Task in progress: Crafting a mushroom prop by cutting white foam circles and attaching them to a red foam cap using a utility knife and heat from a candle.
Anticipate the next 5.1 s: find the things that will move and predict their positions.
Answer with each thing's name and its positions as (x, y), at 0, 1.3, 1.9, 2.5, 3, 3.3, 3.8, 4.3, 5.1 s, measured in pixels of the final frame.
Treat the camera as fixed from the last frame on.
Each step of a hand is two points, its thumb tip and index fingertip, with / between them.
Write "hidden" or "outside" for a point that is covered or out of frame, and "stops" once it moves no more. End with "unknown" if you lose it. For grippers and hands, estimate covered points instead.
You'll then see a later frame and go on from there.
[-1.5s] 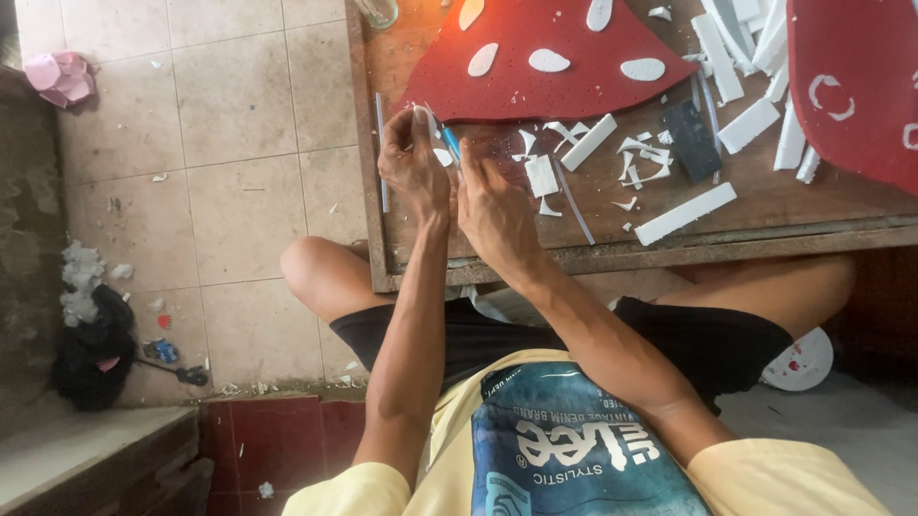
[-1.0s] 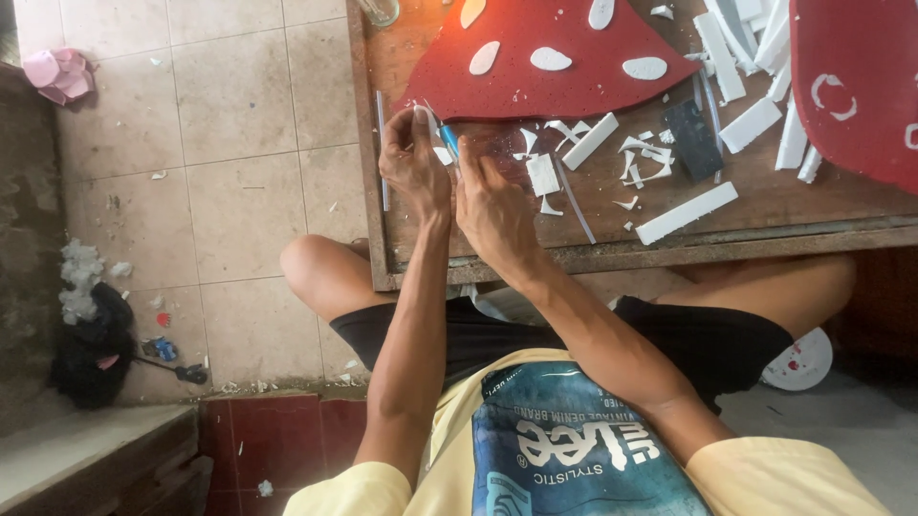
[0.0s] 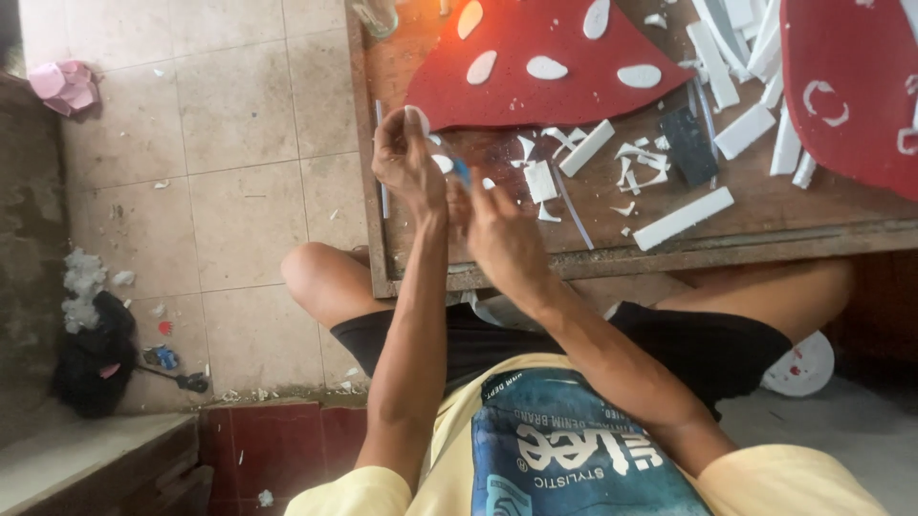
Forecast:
blue utility knife: (459, 168) (475, 137) (472, 138) (473, 136) (472, 133) (474, 133) (513, 142) (587, 191) (587, 191)
white foam oval: (417, 120) (426, 130) (428, 130) (428, 129) (428, 126) (431, 125) (411, 130) (490, 163) hidden
left hand: (412, 108)/(410, 109) (434, 129)/(428, 119) (439, 129)/(431, 122) (441, 124)/(432, 120) (440, 124)/(429, 119) (446, 119)/(434, 117) (406, 131)/(401, 114) (486, 163)/(481, 153) (450, 152)/(451, 146)
right hand: (479, 207)/(472, 169) (499, 154)/(486, 132) (495, 158)/(482, 130) (489, 153)/(485, 132) (487, 154)/(485, 129) (484, 152)/(488, 128) (527, 162)/(527, 142) (492, 171)/(503, 143) (487, 169)/(488, 172)

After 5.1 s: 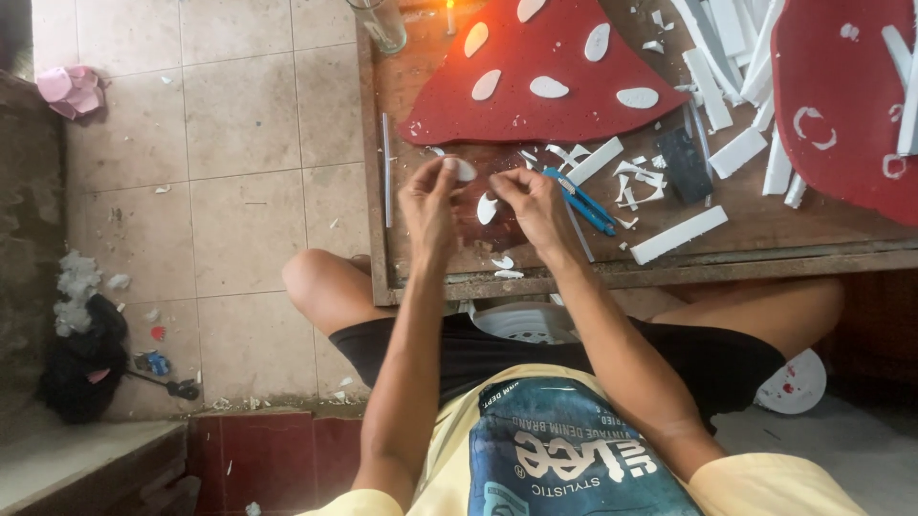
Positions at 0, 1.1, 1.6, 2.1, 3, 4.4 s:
white foam oval: hidden hidden hidden (512, 170) (435, 120) (426, 124)
white foam oval: (486, 209) (490, 203) (499, 196) (520, 168) (527, 126) (527, 126)
left hand: (452, 162)/(454, 156) (448, 191)/(441, 186) (444, 182)/(445, 174) (449, 178)/(446, 170) (439, 184)/(441, 176) (439, 182)/(440, 174)
right hand: (488, 179)/(489, 182) (483, 217)/(493, 190) (490, 208)/(507, 201) (508, 181)/(521, 174) (446, 121)/(442, 108) (423, 98)/(415, 93)

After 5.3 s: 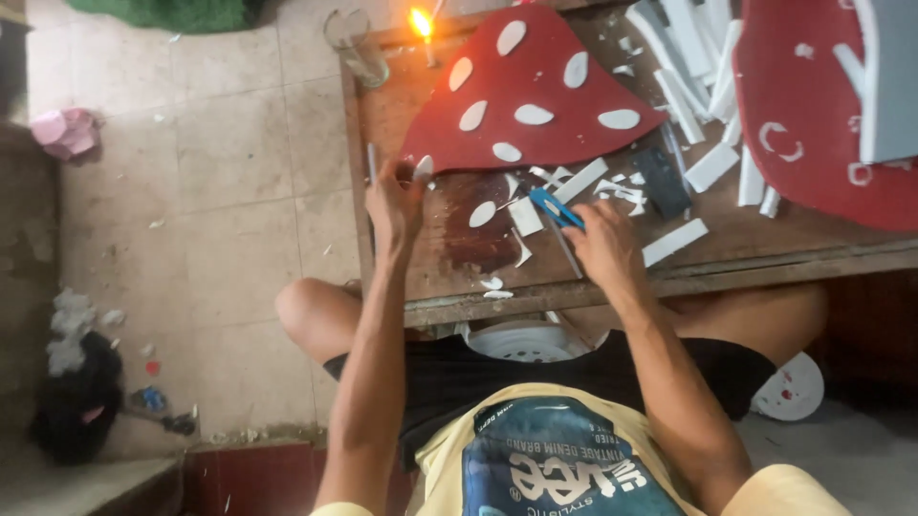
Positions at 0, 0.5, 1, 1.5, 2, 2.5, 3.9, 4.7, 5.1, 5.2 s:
blue utility knife: (556, 211) (464, 189) (453, 173) (447, 194) (433, 211) stops
white foam oval: (423, 169) (450, 211) (431, 201) (415, 192) stops
left hand: (430, 173)/(417, 174) (437, 214)/(443, 207) (418, 214)/(419, 206) (418, 197)/(398, 185) (419, 199)/(407, 190) (421, 199)/(409, 189) (422, 200)/(412, 190) (419, 196)/(414, 189) (421, 197)/(414, 187) (408, 195)/(404, 184)
right hand: (566, 236)/(572, 215) (443, 217)/(453, 208) (422, 206)/(430, 195) (424, 221)/(436, 213) (443, 230)/(441, 214) (447, 228)/(442, 206) (448, 240)/(442, 216) (442, 228)/(437, 205) (448, 233)/(442, 209) (447, 236)/(441, 211)

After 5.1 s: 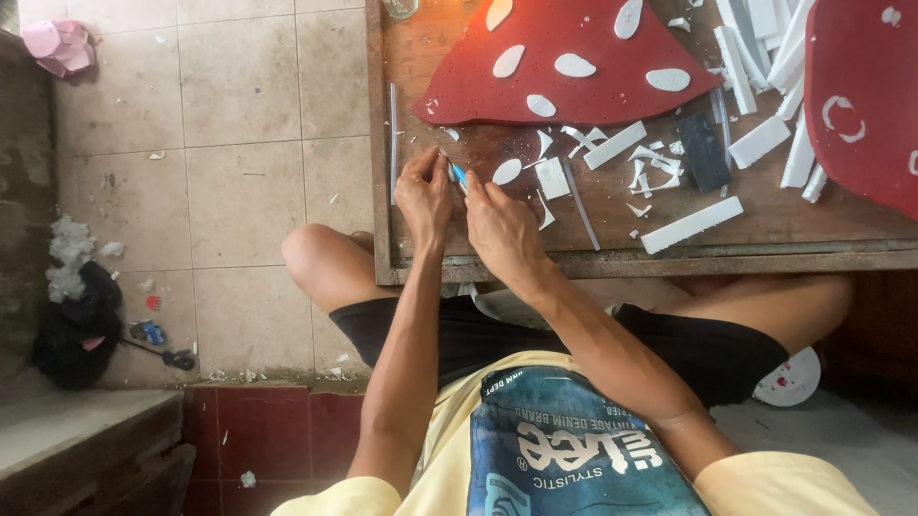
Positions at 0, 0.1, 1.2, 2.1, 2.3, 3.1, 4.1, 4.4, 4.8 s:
white foam oval: (445, 162) (440, 161) (436, 146) (433, 140) (429, 139) (433, 151) (441, 155) stops
left hand: (445, 160)/(438, 148) (431, 157)/(427, 145) (431, 145)/(431, 130) (429, 143)/(430, 131) (425, 141)/(427, 129) (437, 150)/(424, 142) (440, 154)/(434, 145) stops

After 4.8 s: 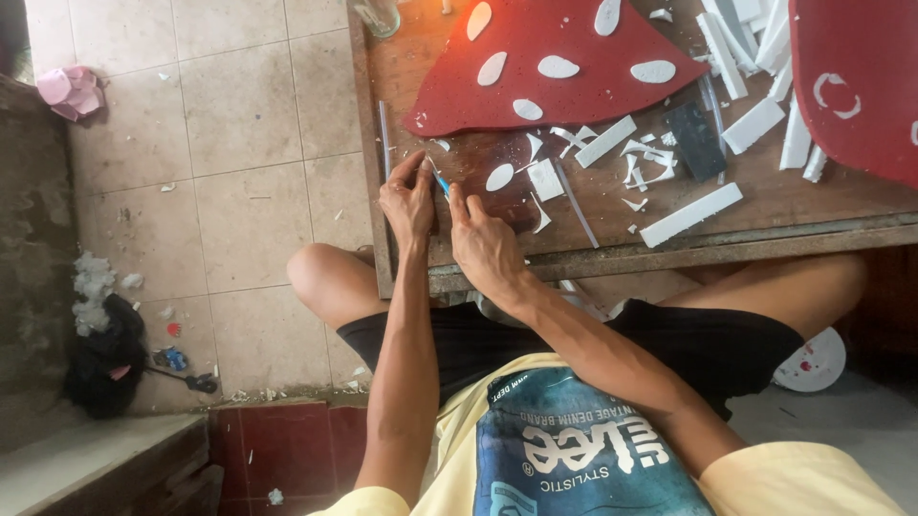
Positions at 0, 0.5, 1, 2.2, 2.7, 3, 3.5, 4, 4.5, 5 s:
blue utility knife: (443, 183) (443, 183) (446, 190) (488, 177) (485, 132) (477, 184) (472, 173) (479, 143) (475, 187) (471, 181)
white foam oval: (430, 165) (432, 166) (434, 168) (427, 161) (453, 171) (435, 163) (435, 161) (456, 178) (438, 163) (439, 161)
left hand: (430, 162)/(424, 153) (430, 163)/(426, 155) (429, 163)/(426, 156) (416, 166)/(409, 152) (448, 181)/(439, 168) (430, 165)/(423, 155) (430, 167)/(423, 160) (444, 180)/(441, 169) (432, 167)/(433, 164) (433, 165)/(433, 162)
right hand: (465, 223)/(454, 186) (464, 221)/(454, 185) (468, 230)/(457, 193) (477, 200)/(485, 190) (478, 147)/(478, 149) (479, 194)/(477, 180) (474, 189)/(479, 178) (461, 167)/(477, 151) (478, 197)/(477, 176) (477, 194)/(476, 173)

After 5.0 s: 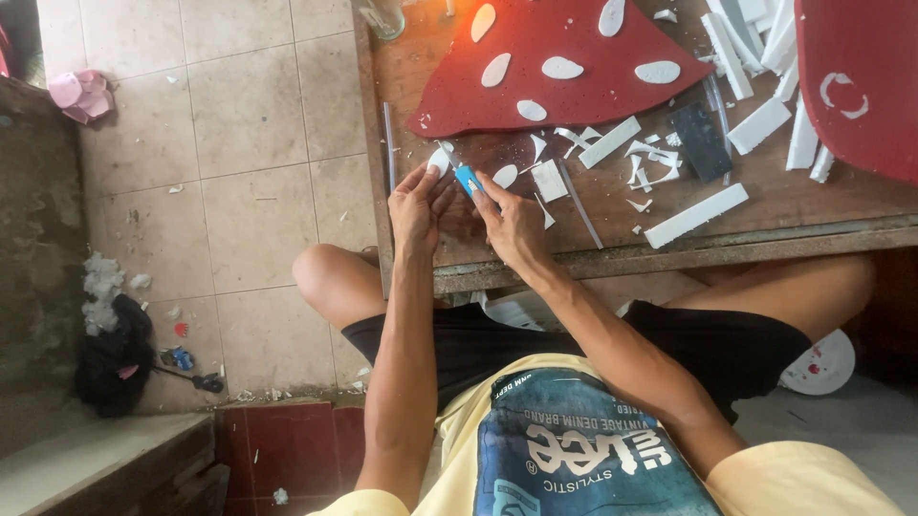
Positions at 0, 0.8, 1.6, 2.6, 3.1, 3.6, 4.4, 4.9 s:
blue utility knife: (469, 182) (460, 185) (456, 185) (455, 193) (455, 192) (454, 195) (494, 201) (505, 134)
white foam oval: (438, 162) (437, 159) (437, 158) (438, 156) (443, 158) (438, 156) (434, 161) (479, 172)
left hand: (432, 166)/(432, 163) (432, 165)/(429, 162) (430, 166)/(429, 164) (426, 166)/(429, 164) (434, 162)/(434, 163) (428, 161)/(430, 163) (426, 162)/(430, 162) (484, 181)/(473, 157)
right hand: (475, 195)/(474, 174) (467, 200)/(466, 179) (470, 199)/(468, 181) (467, 206)/(463, 188) (465, 205)/(460, 186) (464, 209)/(460, 190) (504, 209)/(504, 199) (487, 164)/(506, 140)

